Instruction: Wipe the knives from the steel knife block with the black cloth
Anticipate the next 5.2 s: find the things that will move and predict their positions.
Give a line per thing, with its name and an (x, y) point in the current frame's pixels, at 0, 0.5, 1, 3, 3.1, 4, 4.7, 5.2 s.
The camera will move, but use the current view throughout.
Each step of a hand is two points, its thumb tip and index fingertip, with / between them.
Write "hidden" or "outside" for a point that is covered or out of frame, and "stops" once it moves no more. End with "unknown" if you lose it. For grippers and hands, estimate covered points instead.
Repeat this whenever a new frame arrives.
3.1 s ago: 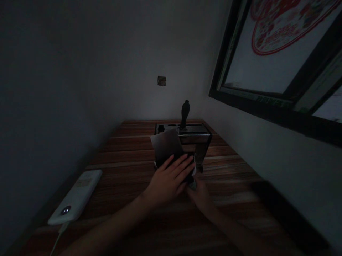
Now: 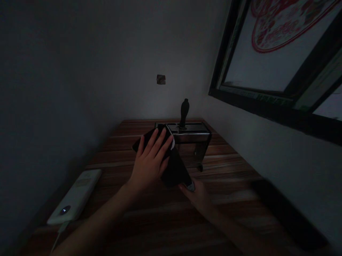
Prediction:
steel cleaver: (175, 171) (173, 161) (171, 152) hidden (172, 151) (171, 167) (199, 149) (249, 119)
black cloth: (155, 142) (186, 181) (186, 179) (186, 178) (186, 176) (149, 138) (150, 140) (185, 198)
left hand: (169, 156)/(174, 138) (193, 197)/(202, 179) (193, 196)/(203, 180) (193, 197)/(203, 180) (192, 195)/(202, 178) (157, 147)/(164, 130) (147, 147)/(150, 139) (197, 217)/(204, 200)

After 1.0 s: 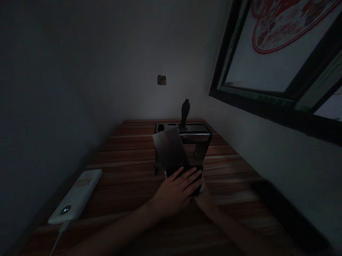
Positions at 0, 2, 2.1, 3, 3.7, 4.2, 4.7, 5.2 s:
steel cleaver: (172, 152) hidden (173, 151) (171, 168) (200, 149) (248, 120) (242, 97) (223, 92)
black cloth: (187, 179) (187, 178) (187, 177) (150, 138) (151, 140) (186, 198) (188, 197) (188, 197)
left hand: (193, 197)/(204, 181) (194, 197)/(204, 181) (193, 195)/(203, 179) (158, 148)/(165, 131) (148, 148)/(151, 140) (198, 217)/(205, 200) (201, 225)/(210, 207) (203, 227)/(209, 210)

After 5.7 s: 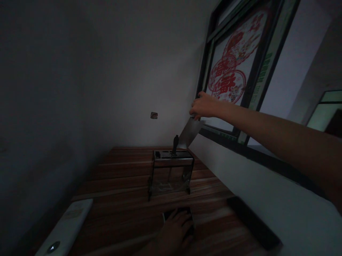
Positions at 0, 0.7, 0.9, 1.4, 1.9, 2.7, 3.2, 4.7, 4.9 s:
steel cleaver: (190, 132) (186, 136) (185, 140) (181, 142) (180, 144) (180, 145) (179, 150) (186, 147) (192, 145)
steel knife block: (172, 171) (172, 171) (172, 171) (172, 171) (172, 171) (172, 171) (172, 171) (180, 171) (188, 168)
left hand: (194, 240)/(197, 225) (193, 241)/(196, 225) (193, 241)/(196, 225) (193, 242)/(197, 224) (194, 241)/(197, 224) (195, 242)/(198, 224) (191, 229)/(197, 215) (166, 172)/(161, 160) (175, 171)/(169, 159)
right hand: (195, 118)/(194, 115) (188, 125)/(187, 123) (185, 131)/(184, 129) (183, 143)/(180, 140) (180, 148)/(178, 145) (179, 144)/(172, 137) (197, 160)/(195, 156) (198, 170)/(196, 161) (206, 168)/(203, 160)

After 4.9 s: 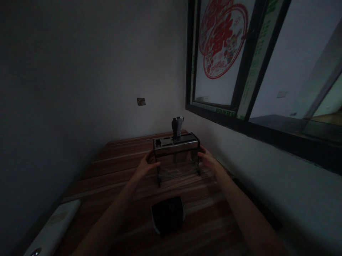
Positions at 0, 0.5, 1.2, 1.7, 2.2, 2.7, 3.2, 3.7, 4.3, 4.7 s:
steel cleaver: (180, 129) (193, 127) stops
black cloth: (168, 215) (168, 215) (168, 215) (169, 215) (177, 209) (200, 190) (199, 190) stops
steel knife block: (177, 156) (189, 156) stops
left hand: (160, 162)/(156, 149) (173, 159)/(168, 146) (165, 162)/(153, 148) (157, 204)/(158, 198) (164, 204)/(165, 202) (189, 188)/(193, 182) (189, 191)/(192, 185) (182, 196)/(186, 193) (148, 182)/(149, 190) (150, 183)/(150, 191)
right hand: (198, 154)/(196, 145) (209, 152)/(206, 147) (211, 155)/(213, 144) (178, 200)/(177, 194) (183, 196)/(183, 192) (205, 179)/(203, 174) (204, 182)/(201, 178) (199, 179)/(196, 178) (142, 194)/(147, 208) (143, 194)/(147, 209)

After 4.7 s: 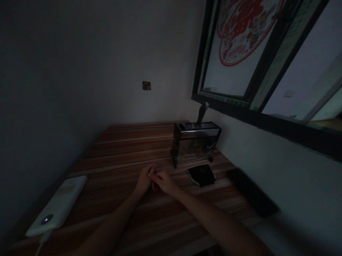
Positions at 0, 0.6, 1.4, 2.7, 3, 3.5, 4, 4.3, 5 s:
right hand: (150, 174)/(153, 188) (150, 174)/(153, 188) (150, 175)/(153, 188) (150, 175)/(153, 189) (150, 175)/(153, 189) (150, 175)/(153, 189) (149, 178)/(153, 189) (148, 179)/(153, 189) (154, 189)/(155, 191)

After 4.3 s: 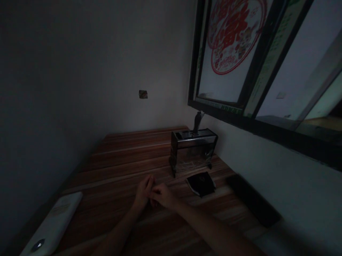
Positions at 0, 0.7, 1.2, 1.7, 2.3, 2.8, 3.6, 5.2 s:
steel cleaver: (200, 120) (200, 120) (200, 120) (200, 120) (200, 121) (196, 116) (141, 115) (114, 129)
steel knife block: (193, 151) (193, 151) (193, 151) (192, 153) (193, 151) (192, 149) (137, 149) (112, 162)
left hand: (155, 177)/(155, 184) (156, 175)/(156, 180) (171, 163)/(165, 151) (181, 155)/(171, 141) (180, 155)/(174, 141) (177, 153)/(172, 139) (111, 158)/(116, 142) (74, 167)/(69, 152)
right hand: (146, 194)/(151, 204) (152, 204)/(153, 206) (218, 161)/(217, 161) (214, 150)/(210, 140) (212, 150)/(206, 143) (210, 147)/(204, 140) (159, 149)/(157, 134) (136, 161)/(137, 145)

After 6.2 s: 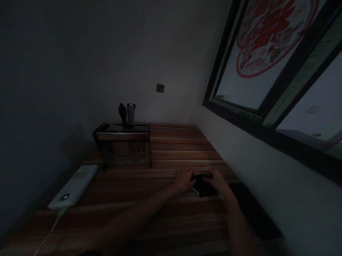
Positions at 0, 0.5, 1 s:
black cloth: (204, 186) (157, 176) (122, 182)
left hand: (195, 181)/(195, 175) (150, 168)/(155, 163) (116, 178)/(122, 171)
right hand: (203, 177)/(204, 175) (172, 172)/(172, 168) (154, 179)/(154, 179)

